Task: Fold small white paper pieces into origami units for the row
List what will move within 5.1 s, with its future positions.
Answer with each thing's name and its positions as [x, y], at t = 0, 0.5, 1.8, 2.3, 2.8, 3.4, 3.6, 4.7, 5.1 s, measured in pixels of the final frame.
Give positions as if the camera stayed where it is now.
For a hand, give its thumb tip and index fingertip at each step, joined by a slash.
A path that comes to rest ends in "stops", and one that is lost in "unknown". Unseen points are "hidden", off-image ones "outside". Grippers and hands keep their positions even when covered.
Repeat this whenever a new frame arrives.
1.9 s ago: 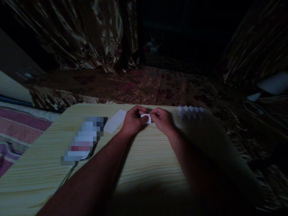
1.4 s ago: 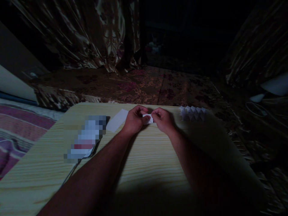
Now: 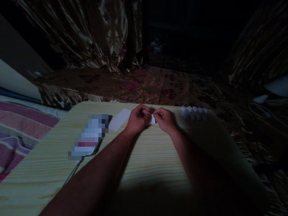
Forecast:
small white folded origami paper: [152, 120] [152, 119] [147, 111] [148, 111] [150, 108] [150, 109] [151, 109] [153, 111] [153, 111]
left hand: [152, 115]/[149, 111] [153, 117]/[149, 110] [150, 114]/[145, 106] [149, 113]/[145, 105] [152, 114]/[150, 114] [154, 115]/[153, 115] [154, 116]/[153, 116] [155, 120]/[154, 120] [155, 121]/[154, 120]

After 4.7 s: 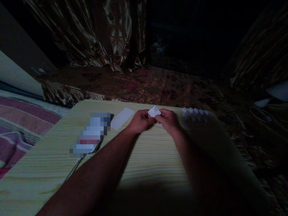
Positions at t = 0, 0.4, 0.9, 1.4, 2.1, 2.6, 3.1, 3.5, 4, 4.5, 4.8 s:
left hand: [156, 120]/[155, 121] [156, 121]/[156, 120] [156, 119]/[155, 119] [155, 118]/[153, 119] [155, 118]/[154, 118] [156, 120]/[155, 120] [157, 121]/[155, 121] [153, 114]/[150, 115] [151, 114]/[149, 111] stops

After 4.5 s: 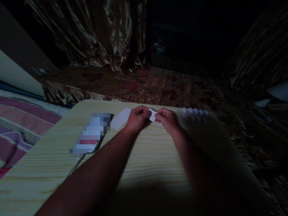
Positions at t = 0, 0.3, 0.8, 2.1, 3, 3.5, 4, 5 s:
left hand: [152, 112]/[150, 113] [151, 112]/[150, 112] [150, 110]/[151, 111] [153, 115]/[152, 112] stops

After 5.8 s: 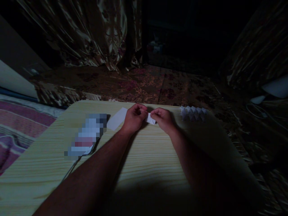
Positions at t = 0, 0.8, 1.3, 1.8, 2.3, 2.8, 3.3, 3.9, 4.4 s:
left hand: [149, 112]/[146, 110] [149, 113]/[147, 112] [149, 113]/[146, 112] [148, 113]/[145, 111] [147, 112]/[144, 110] [148, 112]/[145, 110] [150, 113]/[148, 116] stops

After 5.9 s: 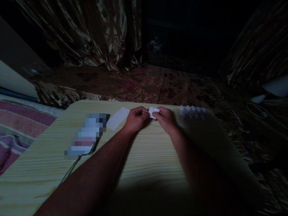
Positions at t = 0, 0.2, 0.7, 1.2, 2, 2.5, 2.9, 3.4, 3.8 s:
small white folded origami paper: [154, 112] [154, 112] [152, 108] [153, 109] [152, 109] [150, 108] stops

